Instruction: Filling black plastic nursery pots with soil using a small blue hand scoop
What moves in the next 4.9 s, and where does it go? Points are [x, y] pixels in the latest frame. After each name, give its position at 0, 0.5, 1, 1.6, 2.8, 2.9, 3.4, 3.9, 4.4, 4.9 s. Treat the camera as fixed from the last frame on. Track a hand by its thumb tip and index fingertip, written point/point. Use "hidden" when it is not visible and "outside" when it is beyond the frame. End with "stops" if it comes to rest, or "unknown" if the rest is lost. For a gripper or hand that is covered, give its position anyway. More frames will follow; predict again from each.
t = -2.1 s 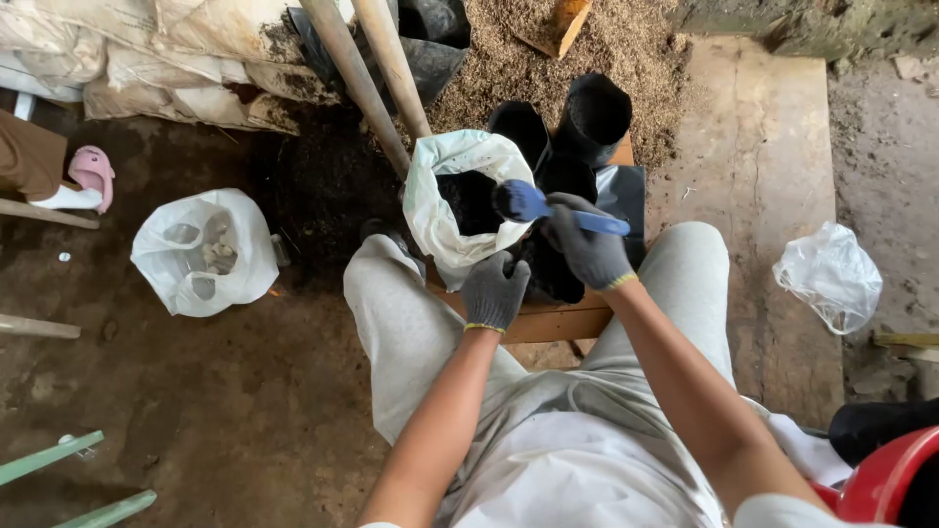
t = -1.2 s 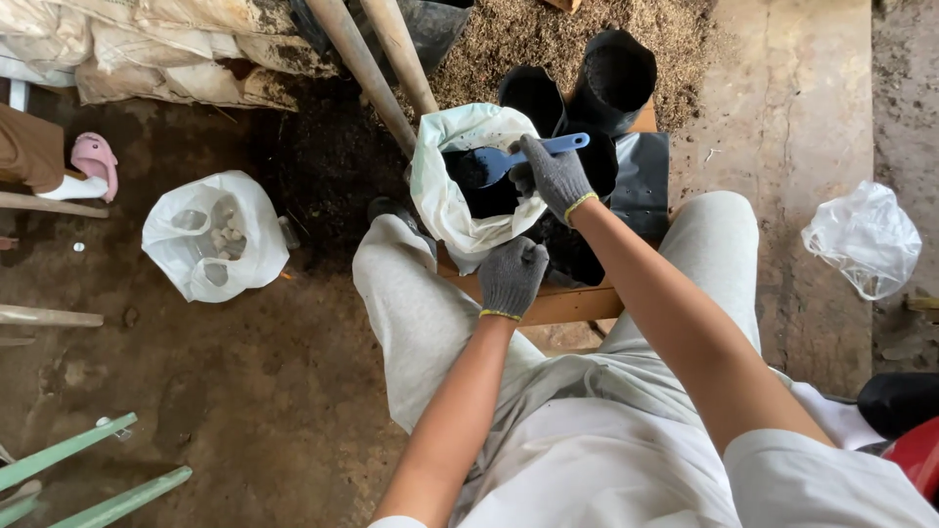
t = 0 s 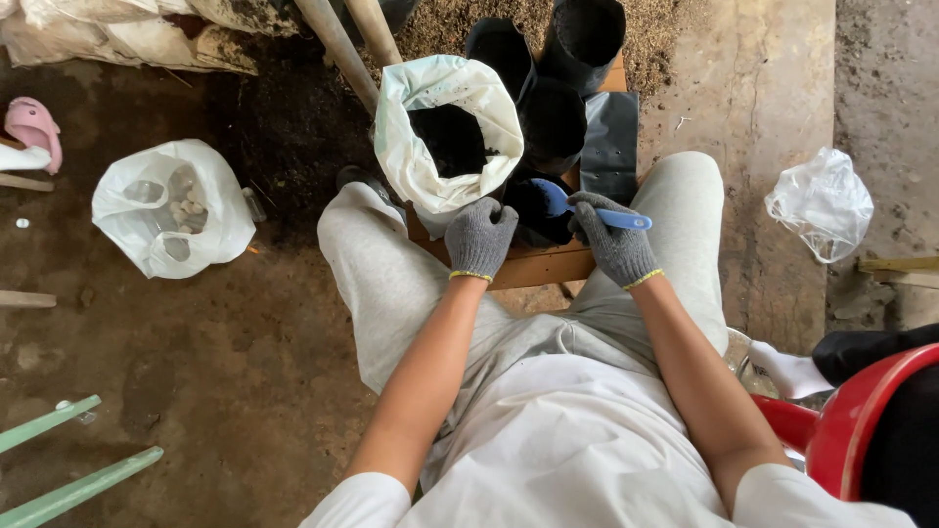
small blue hand scoop: [584, 210] [599, 194] [592, 200] [591, 179] [606, 193] [609, 189] [612, 175] [589, 189] [592, 181] [600, 188]
right hand: [571, 206]/[565, 199] [597, 188]/[587, 188] [584, 186]/[581, 188] [577, 169]/[572, 173] [587, 191]/[586, 190] [595, 179]/[592, 180] [602, 171]/[597, 176] [577, 173]/[575, 176] [576, 169]/[578, 170] [580, 183]/[581, 177]

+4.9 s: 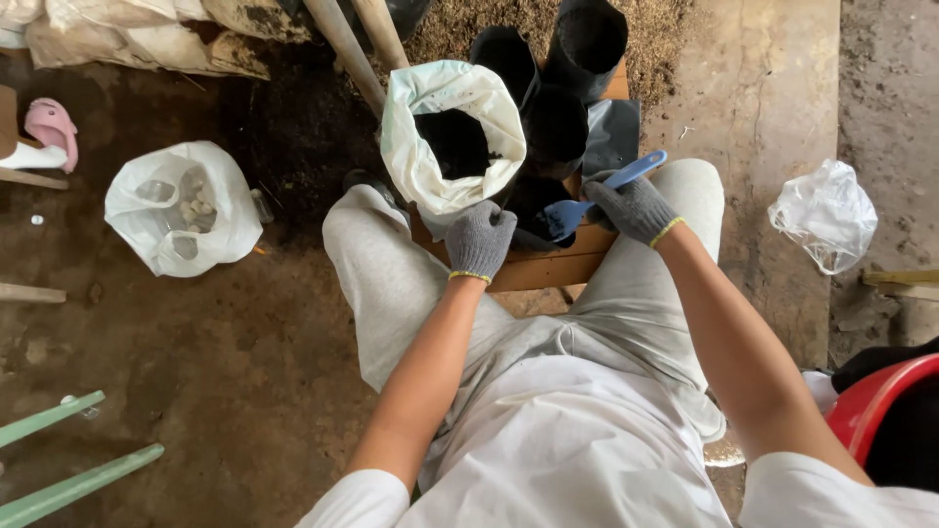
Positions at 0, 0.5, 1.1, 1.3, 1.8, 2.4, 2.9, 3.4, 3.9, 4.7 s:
small blue hand scoop: [600, 192] [600, 175] [583, 183] [595, 173] [484, 153] [501, 154] [524, 129] [598, 171] [578, 215] [588, 211]
right hand: [580, 187]/[581, 181] [585, 167]/[583, 163] [563, 186]/[560, 184] [577, 167]/[575, 167] [470, 146]/[466, 140] [485, 145]/[482, 146] [501, 122]/[506, 118] [589, 163]/[586, 159] [563, 218]/[556, 208] [570, 199]/[567, 204]

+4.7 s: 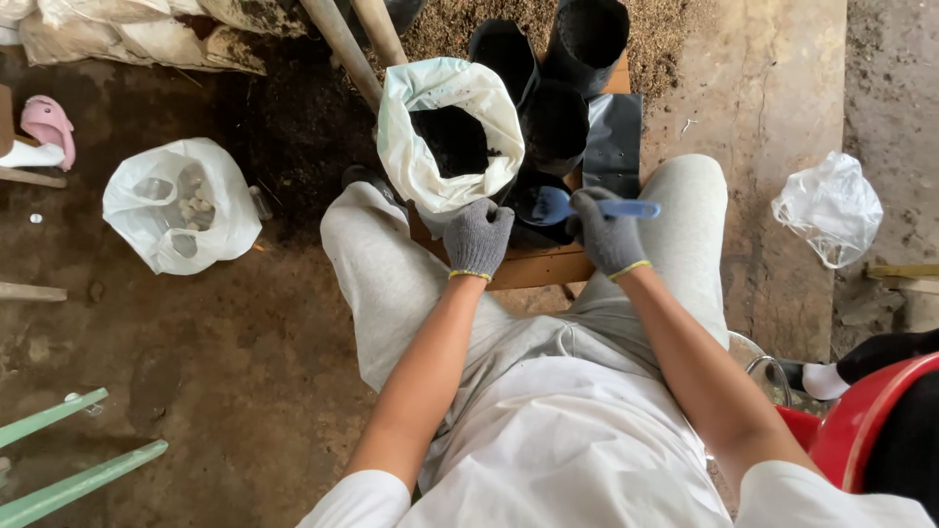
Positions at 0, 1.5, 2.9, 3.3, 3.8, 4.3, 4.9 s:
small blue hand scoop: [590, 208] [592, 201] [584, 189] [600, 195] [604, 182] [589, 181] [576, 172]
right hand: [571, 197]/[568, 201] [565, 201]/[564, 202] [550, 194]/[549, 196] [565, 204]/[569, 210] [568, 182]/[573, 179] [560, 184]/[561, 188] [543, 171]/[541, 175]

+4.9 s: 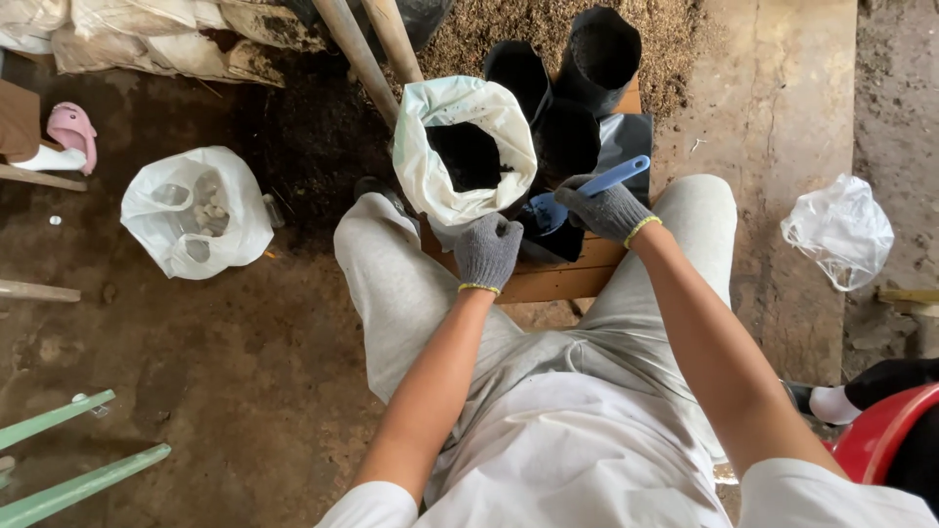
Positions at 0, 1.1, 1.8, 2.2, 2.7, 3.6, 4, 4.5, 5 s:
small blue hand scoop: [588, 191] [503, 164] [514, 173] [510, 154] [523, 168] [514, 175] [529, 167] [550, 150] [607, 165]
right hand: [556, 189]/[553, 193] [499, 174]/[488, 163] [511, 174]/[508, 177] [499, 141]/[502, 154] [505, 156]/[503, 162] [506, 163]/[501, 166] [523, 151]/[517, 161] [551, 133]/[545, 145] [617, 147]/[606, 157]

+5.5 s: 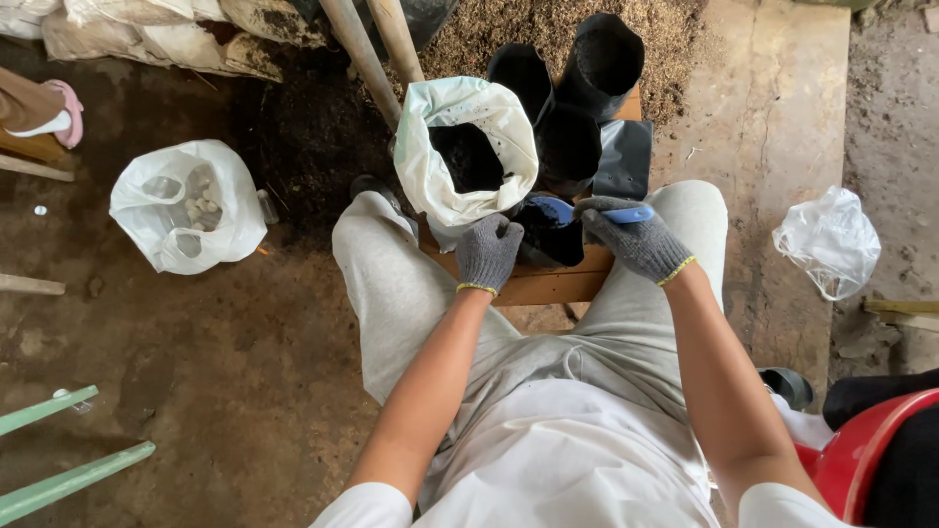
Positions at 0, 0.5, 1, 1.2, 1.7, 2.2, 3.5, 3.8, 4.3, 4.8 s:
small blue hand scoop: [588, 214] [591, 219] [602, 219] [606, 211] [599, 205] [595, 201] [532, 146] [503, 146] [515, 140] [541, 135]
right hand: [576, 220]/[573, 211] [584, 237]/[577, 226] [586, 207]/[590, 205] [603, 195]/[602, 196] [592, 194]/[590, 195] [581, 191]/[581, 188] [517, 142]/[512, 133] [484, 134]/[487, 155] [498, 126]/[496, 144] [530, 120]/[527, 128]

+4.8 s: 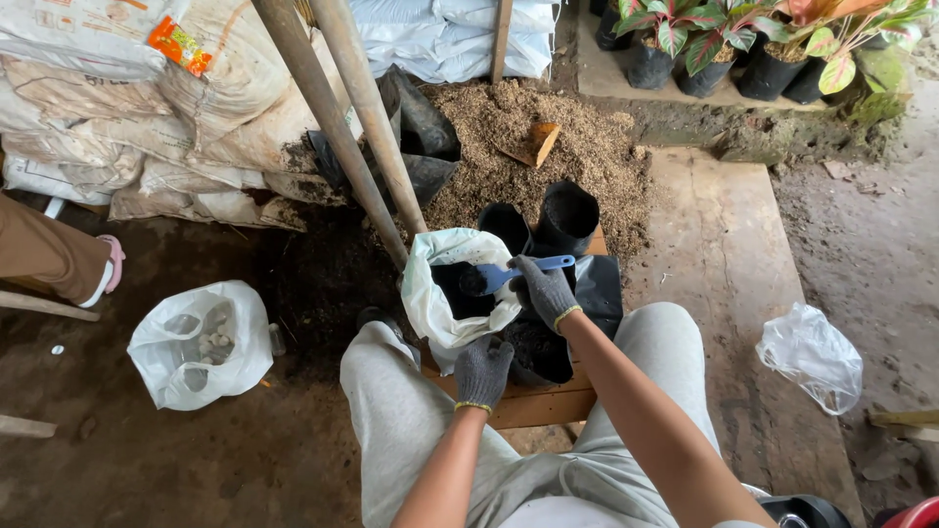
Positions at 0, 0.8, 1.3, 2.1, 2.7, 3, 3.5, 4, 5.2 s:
small blue hand scoop: [521, 270] [589, 317] [563, 346] [578, 343] [568, 321] [561, 323] [588, 331] [593, 330] [532, 278]
right hand: [511, 259]/[510, 265] [583, 306]/[578, 310] [555, 356]/[548, 343] [563, 335]/[561, 333] [554, 316]/[552, 315] [545, 317]/[544, 320] [568, 331]/[567, 324] [574, 336]/[572, 334] [517, 276]/[512, 271]

